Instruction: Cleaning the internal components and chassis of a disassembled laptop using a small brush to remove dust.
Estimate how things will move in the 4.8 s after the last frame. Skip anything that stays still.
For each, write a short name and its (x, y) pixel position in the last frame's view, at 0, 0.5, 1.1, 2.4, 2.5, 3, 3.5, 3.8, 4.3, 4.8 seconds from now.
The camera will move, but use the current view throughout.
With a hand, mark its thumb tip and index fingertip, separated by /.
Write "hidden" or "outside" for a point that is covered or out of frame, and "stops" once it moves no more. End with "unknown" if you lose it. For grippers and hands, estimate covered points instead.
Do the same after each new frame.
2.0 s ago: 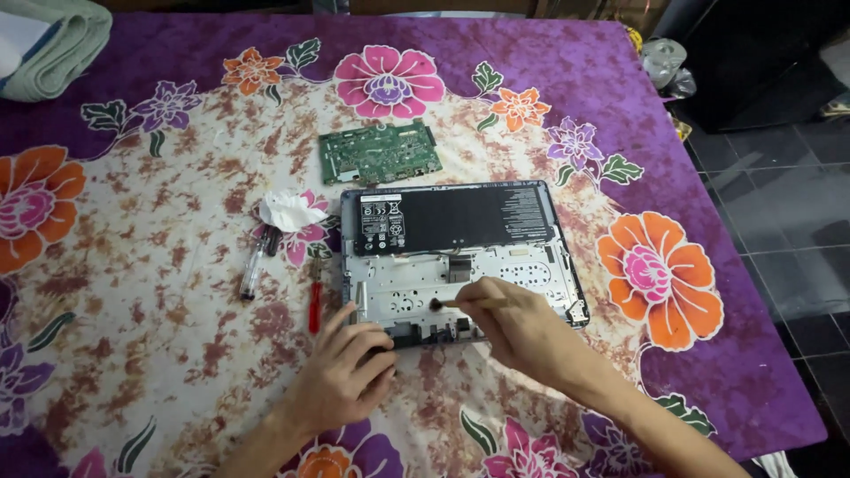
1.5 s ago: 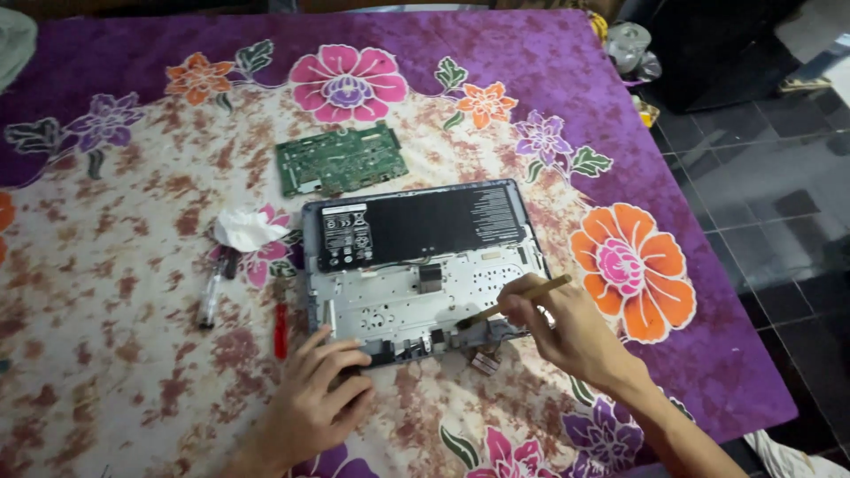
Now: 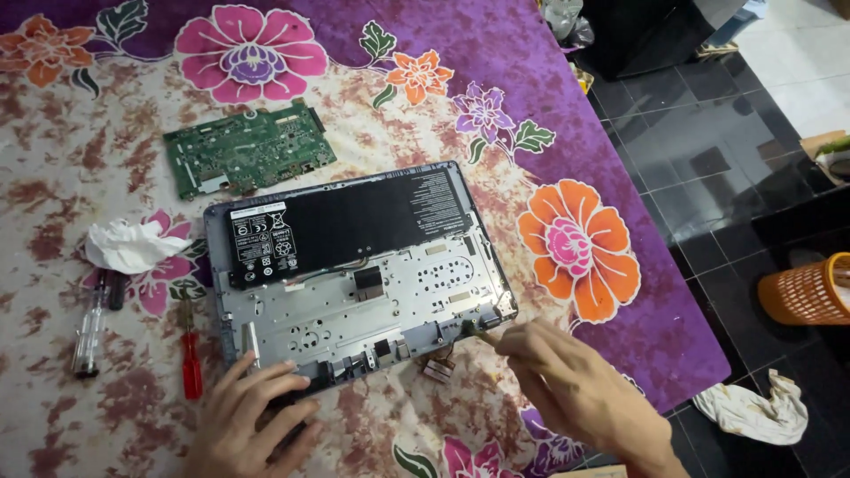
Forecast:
small wooden-handled brush: (515, 348) (540, 342) (565, 331) (522, 234) (528, 240) (529, 211) (518, 205) (521, 206) (530, 208) (526, 221)
right hand: (506, 371)/(495, 356) (530, 351)/(517, 346) (558, 333)/(543, 324) (523, 238)/(511, 243) (523, 238)/(515, 253) (521, 214)/(512, 228) (513, 202)/(502, 214) (519, 203)/(510, 216) (534, 204)/(517, 217) (523, 217)/(515, 226)

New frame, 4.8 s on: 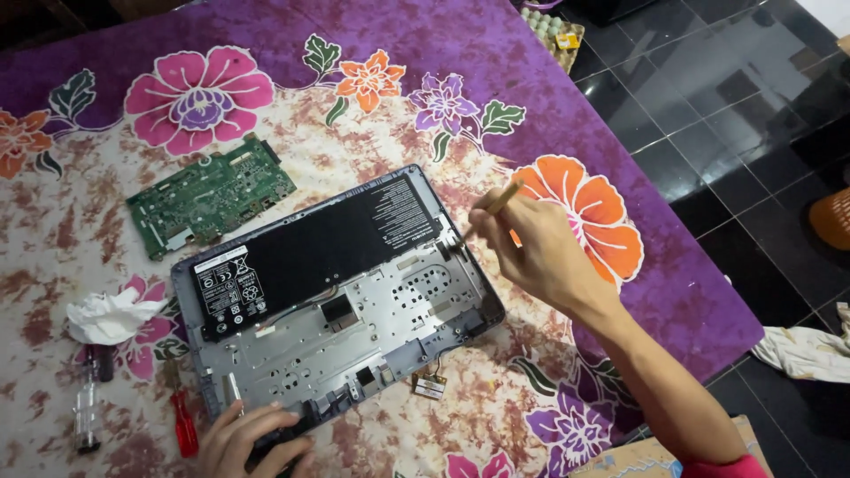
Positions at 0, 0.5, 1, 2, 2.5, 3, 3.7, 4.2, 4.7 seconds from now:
small wooden-handled brush: (483, 219) (483, 207) (488, 218) (490, 228) (490, 224) (486, 222) (494, 232) (495, 233) (492, 241)
right hand: (478, 215)/(474, 225) (478, 210)/(471, 215) (481, 218)/(476, 224) (482, 226)/(480, 240) (482, 224)/(476, 227) (480, 225)/(474, 229) (487, 235)/(484, 247) (481, 236)/(475, 247) (484, 237)/(479, 253)

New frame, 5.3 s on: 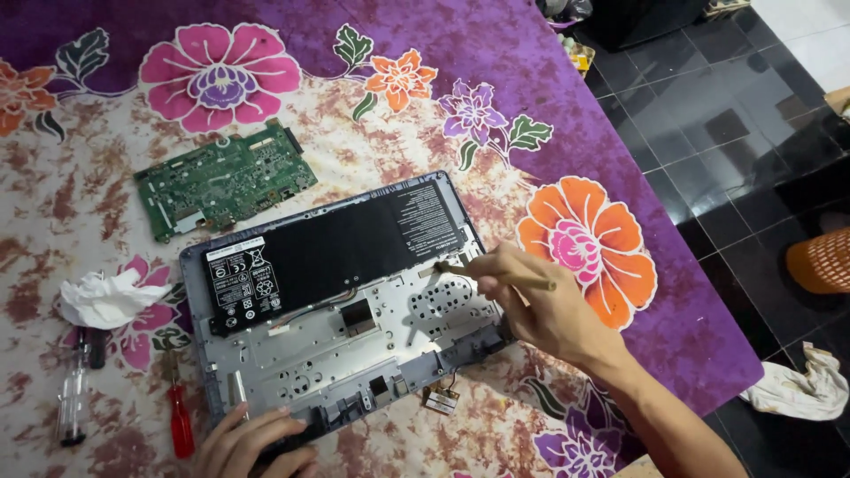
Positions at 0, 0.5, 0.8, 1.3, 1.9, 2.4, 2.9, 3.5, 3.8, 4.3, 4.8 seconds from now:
small wooden-handled brush: (495, 275) (490, 287) (479, 294) (461, 324) (444, 342) (451, 331) (458, 326) (474, 301) (485, 282) (521, 274) (495, 300)
right hand: (492, 278)/(477, 276) (484, 289)/(471, 290) (470, 302)/(457, 289) (462, 327)/(438, 311) (455, 344)/(422, 333) (453, 340)/(428, 329) (454, 336)/(439, 331) (466, 306)/(453, 314) (480, 283)/(461, 290) (509, 268)/(506, 292) (482, 295)/(465, 315)

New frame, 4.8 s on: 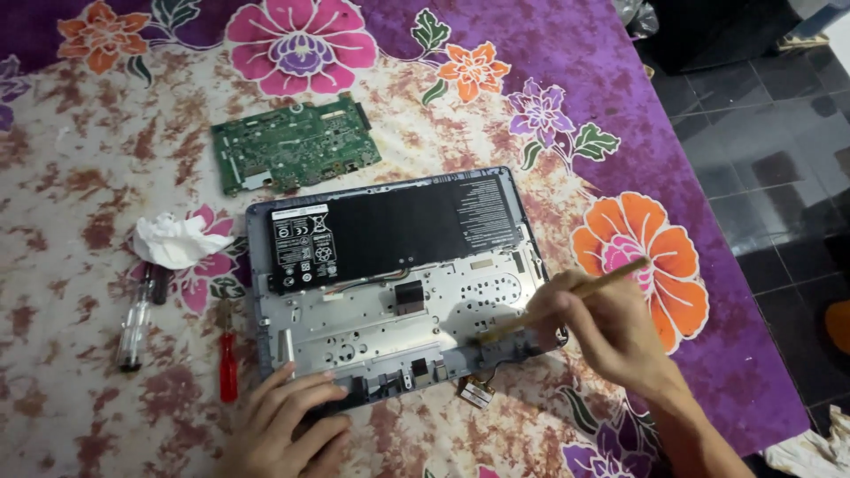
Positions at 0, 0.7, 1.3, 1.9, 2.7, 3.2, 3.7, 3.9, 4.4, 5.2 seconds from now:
small wooden-handled brush: (562, 301) (462, 312) (396, 335) (340, 329) (301, 322) (299, 306) (301, 288) (309, 291) (320, 298) (330, 350)
left hand: (350, 435)/(348, 426) (345, 445)/(351, 426) (345, 449)/(343, 433) (345, 451)/(345, 428) (344, 451)/(343, 432) (341, 448)/(339, 434) (343, 448)/(341, 433) (342, 449)/(340, 436) (343, 445)/(342, 432) (348, 458)/(345, 440)
right hand: (551, 294)/(525, 311) (451, 325)/(435, 325) (382, 339)/(376, 345) (317, 349)/(317, 350) (288, 341)/(292, 338) (286, 316)/(296, 318) (289, 304)/(312, 304) (300, 306)/(324, 305) (311, 309)/(318, 316) (305, 378)/(315, 376)

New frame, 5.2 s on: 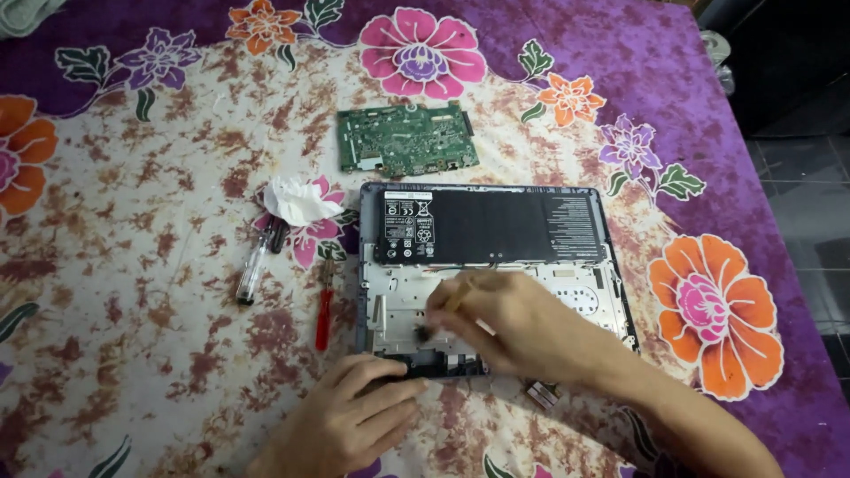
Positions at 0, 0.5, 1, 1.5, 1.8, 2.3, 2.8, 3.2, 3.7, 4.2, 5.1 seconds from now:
small wooden-handled brush: (448, 308) (444, 354) (444, 365) (470, 392) (477, 402) (467, 408) (461, 392) (448, 391) (472, 364) stops
left hand: (421, 422)/(420, 406) (416, 418)/(413, 420) (414, 418)/(413, 420) (416, 419)/(415, 420) (416, 421)/(418, 421) (417, 422)/(421, 421) (395, 408)/(389, 392) (372, 356)/(369, 335) (392, 378)/(388, 353) (414, 411)/(411, 393) (414, 413)/(411, 396)
right hand: (428, 326)/(428, 330) (424, 366)/(430, 365) (433, 378)/(434, 371) (452, 402)/(441, 384) (458, 420)/(445, 401) (450, 425)/(442, 404) (442, 406)/(425, 380) (432, 400)/(413, 379) (453, 362)/(448, 364) (458, 360)/(459, 365) (459, 367)/(470, 369)

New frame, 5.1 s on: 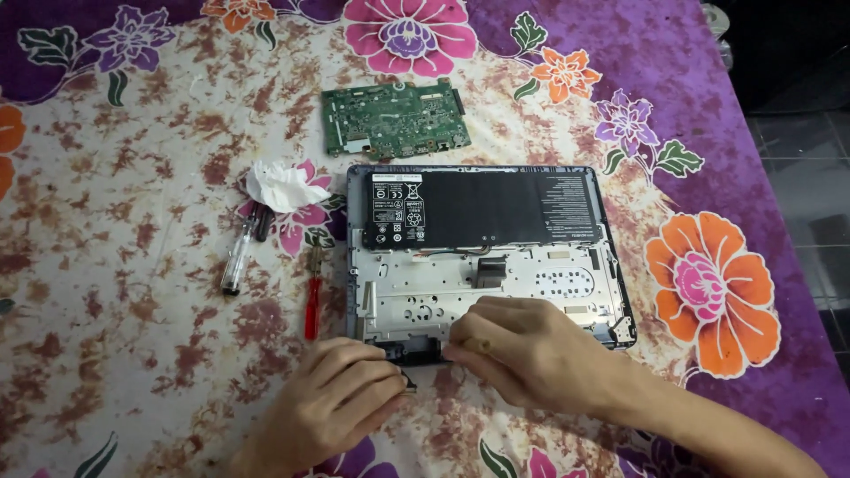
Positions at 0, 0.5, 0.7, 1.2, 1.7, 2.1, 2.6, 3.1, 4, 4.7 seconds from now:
small wooden-handled brush: (467, 345) (518, 317) (528, 305) (547, 314) (547, 329) (540, 333) (569, 337) (562, 351) (568, 364) (575, 365)
left hand: (407, 399)/(403, 382) (407, 403)/(403, 386) (408, 405)/(404, 387) (408, 404)/(403, 389) (408, 406)/(406, 389) (408, 409)/(409, 377) (447, 369)/(455, 351) (450, 360)/(465, 340) stops
right hand: (450, 352)/(461, 354) (495, 323)/(492, 330) (505, 311)/(500, 318) (525, 322)/(519, 329) (526, 331)/(513, 339) (517, 343)/(513, 347) (541, 344)/(534, 343) (550, 364)/(540, 359) (576, 377)/(539, 367) (581, 381)/(543, 370)

